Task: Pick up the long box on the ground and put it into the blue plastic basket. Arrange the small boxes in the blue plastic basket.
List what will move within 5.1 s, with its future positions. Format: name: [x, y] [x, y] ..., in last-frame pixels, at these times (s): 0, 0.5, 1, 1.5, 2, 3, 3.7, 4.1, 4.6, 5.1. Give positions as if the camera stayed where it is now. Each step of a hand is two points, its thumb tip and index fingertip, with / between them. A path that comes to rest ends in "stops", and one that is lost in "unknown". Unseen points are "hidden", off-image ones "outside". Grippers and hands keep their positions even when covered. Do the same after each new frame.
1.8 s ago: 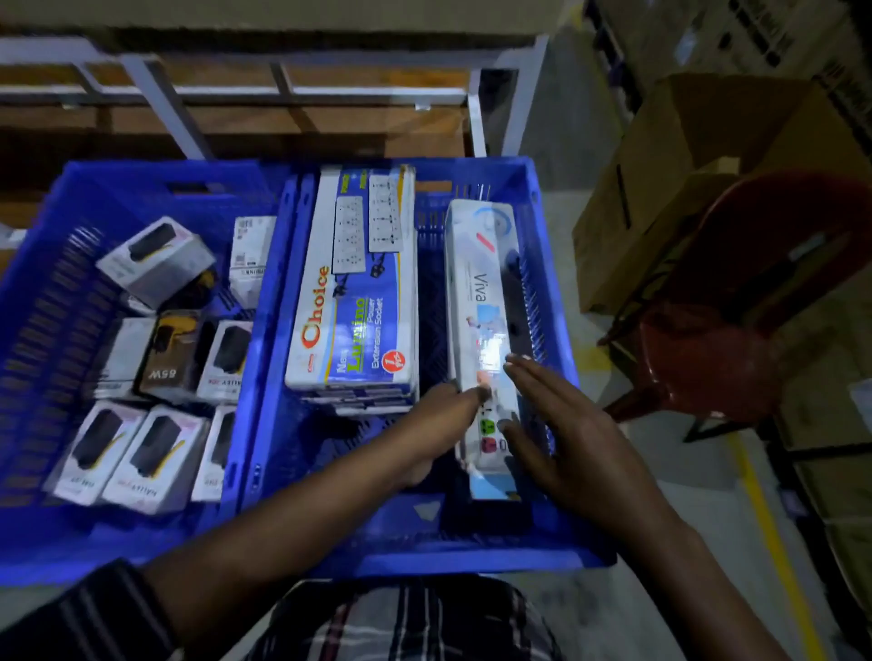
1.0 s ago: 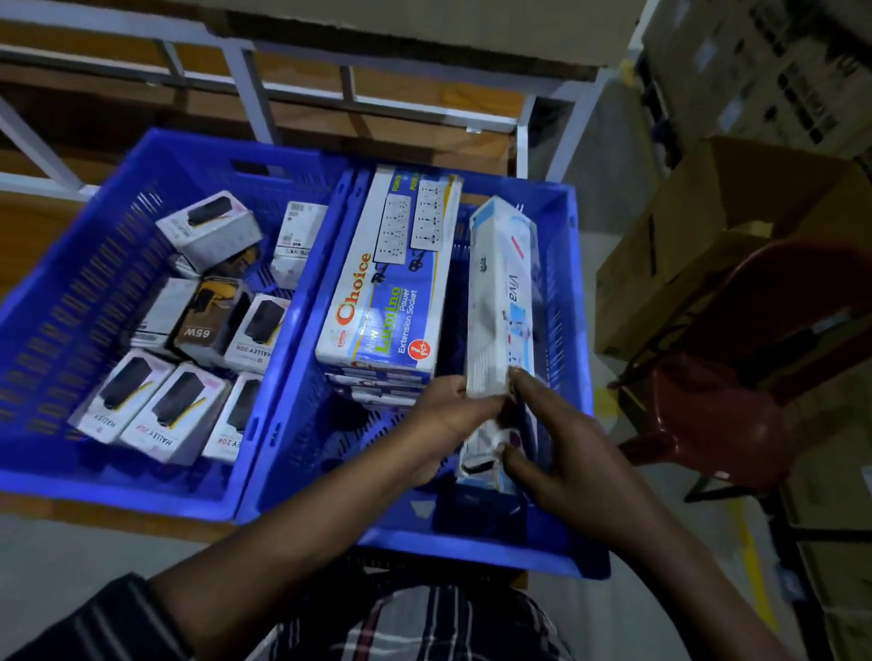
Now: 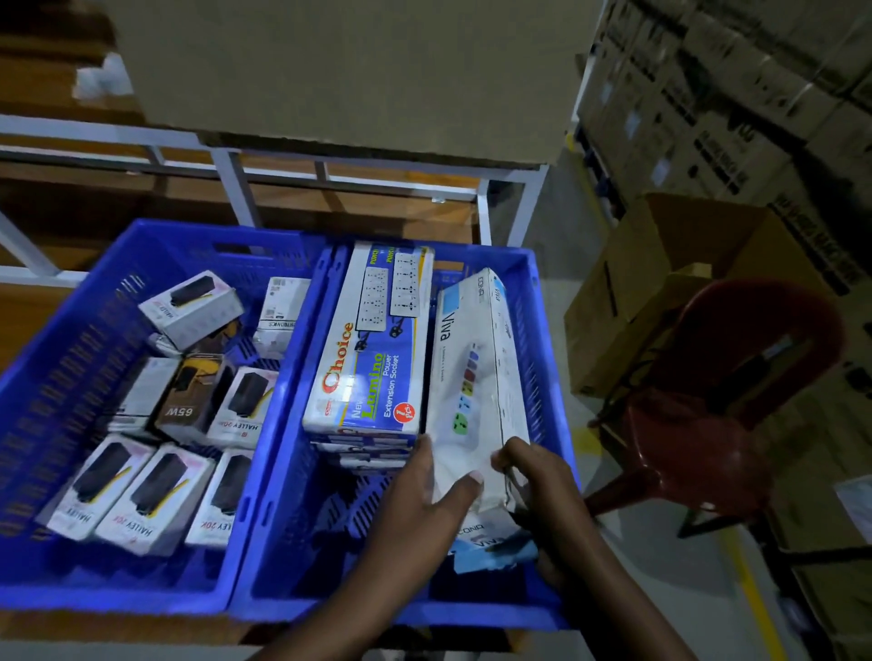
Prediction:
long white Viva box: [476, 402] [479, 404] [484, 403] [488, 393] stops
small white and brown charger box: [144, 393] [144, 393] [144, 393] [144, 393] [144, 393] [144, 393] [144, 393] [144, 393] [144, 393] [147, 373]
left hand: [477, 467]/[428, 420] [482, 494]/[478, 451] [495, 468]/[497, 447] [481, 424]/[486, 422] [492, 422]/[504, 438] [222, 508]/[257, 469] [112, 481]/[118, 455] [124, 484]/[116, 461] [139, 445]/[132, 383] [170, 399]/[164, 379]
right hand: [493, 461]/[501, 459] [481, 490]/[519, 435] [446, 537]/[510, 435] [453, 501]/[505, 418] [454, 503]/[508, 405] [292, 465]/[327, 405] [137, 464]/[171, 432] [157, 487]/[176, 488] [136, 460]/[180, 409] [201, 402]/[245, 386]

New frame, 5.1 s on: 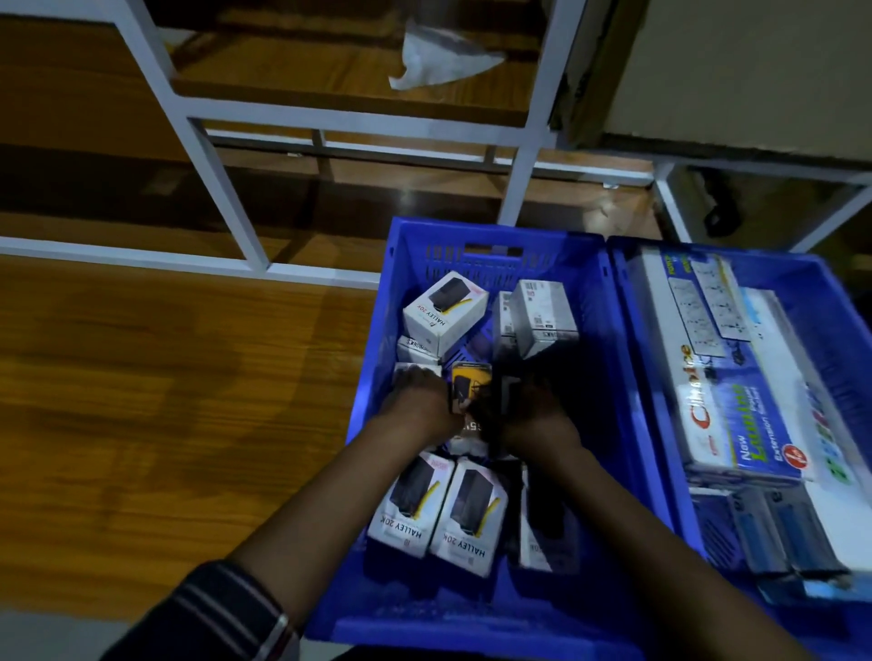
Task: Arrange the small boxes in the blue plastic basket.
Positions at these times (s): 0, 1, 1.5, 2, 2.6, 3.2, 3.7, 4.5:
small white and brown charger box: [446, 311] [446, 311] [446, 311] [446, 311] [462, 301] [463, 304] [491, 406] [491, 427]
small white and brown charger box: [417, 352] [417, 352] [417, 352] [417, 352] hidden hidden [456, 386] hidden
small white and brown charger box: [416, 382] [424, 407] [437, 453] [409, 533] stops
small white and brown charger box: [470, 402] [488, 383] [496, 490] [491, 537] stops
small white and brown charger box: [532, 423] [532, 423] [532, 423] [540, 429] [535, 428] [563, 436] [548, 554] [555, 530]
left hand: [465, 414]/[436, 389] [420, 447]/[417, 375] [433, 494]/[431, 408] [486, 426]/[452, 376] [469, 351]/[465, 300] [473, 352]/[457, 307] [501, 455]/[454, 396] [550, 305]/[517, 318]
right hand: [482, 415]/[505, 396] [466, 417]/[482, 407] [490, 508]/[528, 543] [513, 446]/[537, 415] [528, 427]/[534, 401] [551, 423]/[596, 420] [520, 509]/[554, 517] [539, 363]/[549, 366]

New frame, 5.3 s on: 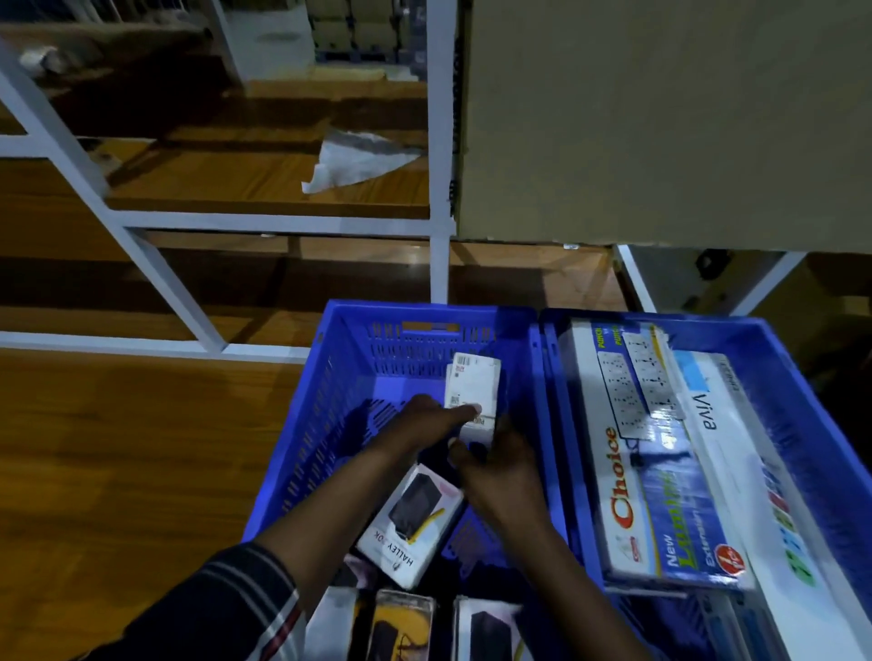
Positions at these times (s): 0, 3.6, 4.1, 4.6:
small white and brown charger box: [474, 395] hidden [355, 390] [355, 390]
small white and brown charger box: [452, 391] [452, 391] [452, 391] [461, 375]

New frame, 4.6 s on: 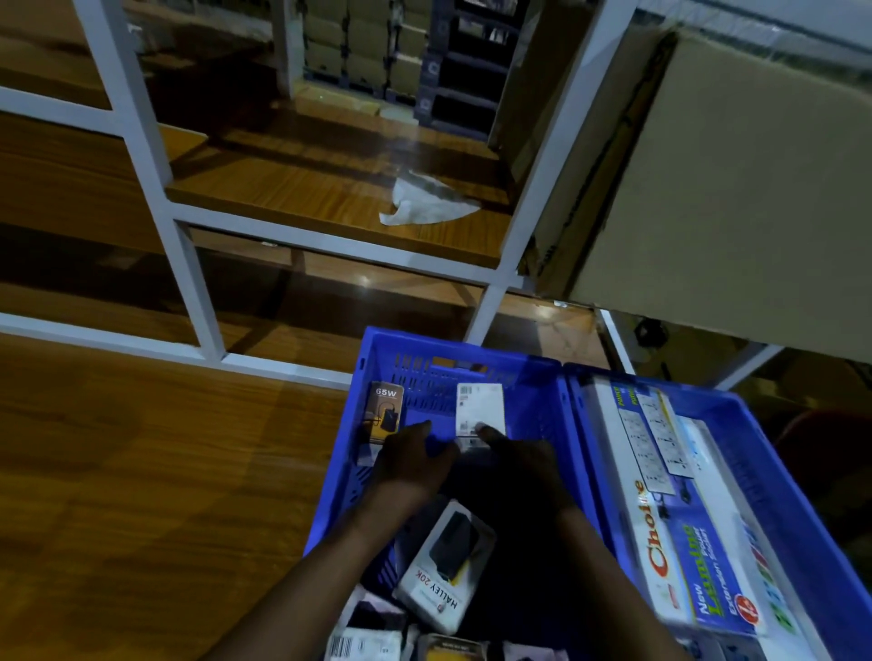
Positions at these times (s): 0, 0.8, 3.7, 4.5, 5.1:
small white and brown charger box: [447, 562] [447, 562] [447, 562] [457, 511] [451, 488]
small white and brown charger box: [480, 414] [509, 454] [407, 423] [497, 455] [497, 455]
left hand: [459, 439]/[432, 424] [475, 479]/[486, 407] [464, 474]/[446, 478] [454, 480]/[428, 519] [425, 469]/[465, 506]
right hand: [472, 432]/[479, 445] [552, 481]/[534, 478] [475, 460]/[484, 481] [488, 481]/[525, 524] [477, 510]/[489, 446]

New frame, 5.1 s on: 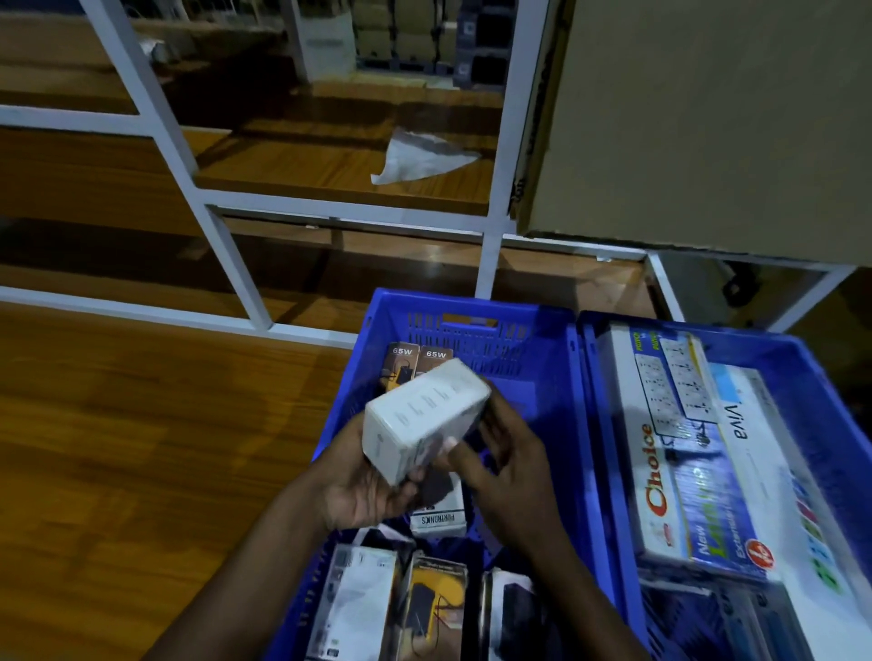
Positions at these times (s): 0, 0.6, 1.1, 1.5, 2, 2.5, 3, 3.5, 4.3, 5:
small white and brown charger box: [425, 418] [448, 420] [451, 415] [461, 427] [483, 377] [463, 386] stops
small white and brown charger box: [439, 507] [439, 507] [439, 507] [439, 507] [436, 486] [435, 486] [437, 479] [444, 473] [459, 420] [462, 417]
left hand: [403, 402]/[445, 438] [428, 419]/[434, 409] [425, 401]/[447, 411] [446, 417]/[455, 452] [448, 463]/[411, 429] [437, 486]/[416, 468] [478, 494]/[404, 443] [468, 494]/[427, 475] [447, 426]/[457, 425] [474, 454]/[441, 375]
right hand: [448, 438]/[468, 383] [479, 412]/[459, 427] [484, 416]/[458, 465] [461, 420]/[452, 432] [484, 366]/[487, 387] [462, 373]/[472, 395] [476, 411]/[484, 440] [465, 449]/[485, 471] [482, 420]/[464, 418] [484, 418]/[470, 430]

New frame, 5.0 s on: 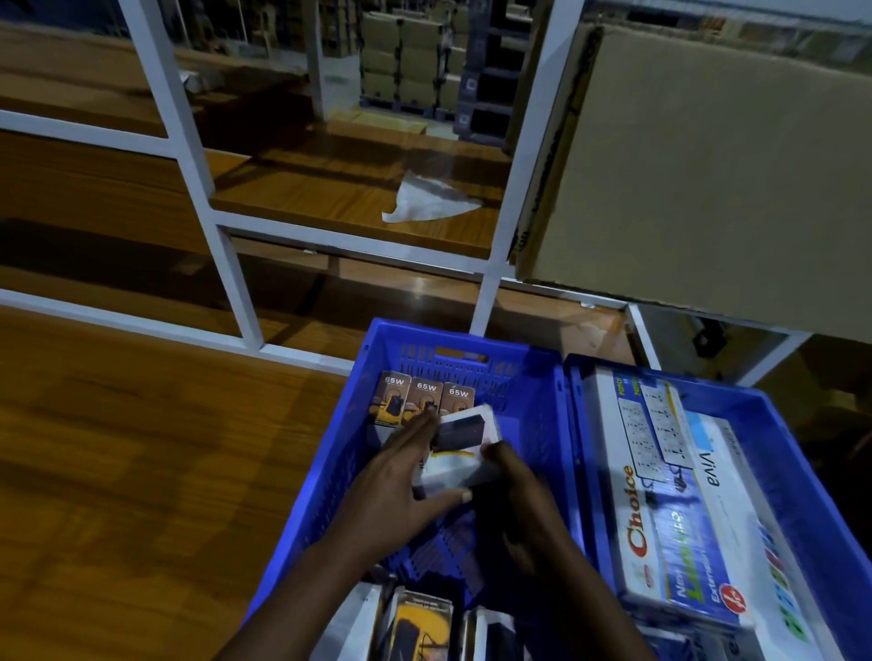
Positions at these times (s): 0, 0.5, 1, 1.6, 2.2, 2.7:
small white and brown charger box: [456, 450] [428, 443] [476, 429] [485, 424] stops
left hand: [466, 487]/[437, 407] [428, 428]/[447, 430] [444, 458]/[423, 426] [441, 488]/[408, 447] [438, 489]/[417, 468] [468, 596]/[417, 593]
right hand: [476, 452]/[462, 463] [425, 493]/[446, 419] [476, 449]/[472, 458] [487, 436]/[496, 424] [490, 442]/[484, 459] [481, 493]/[470, 497]

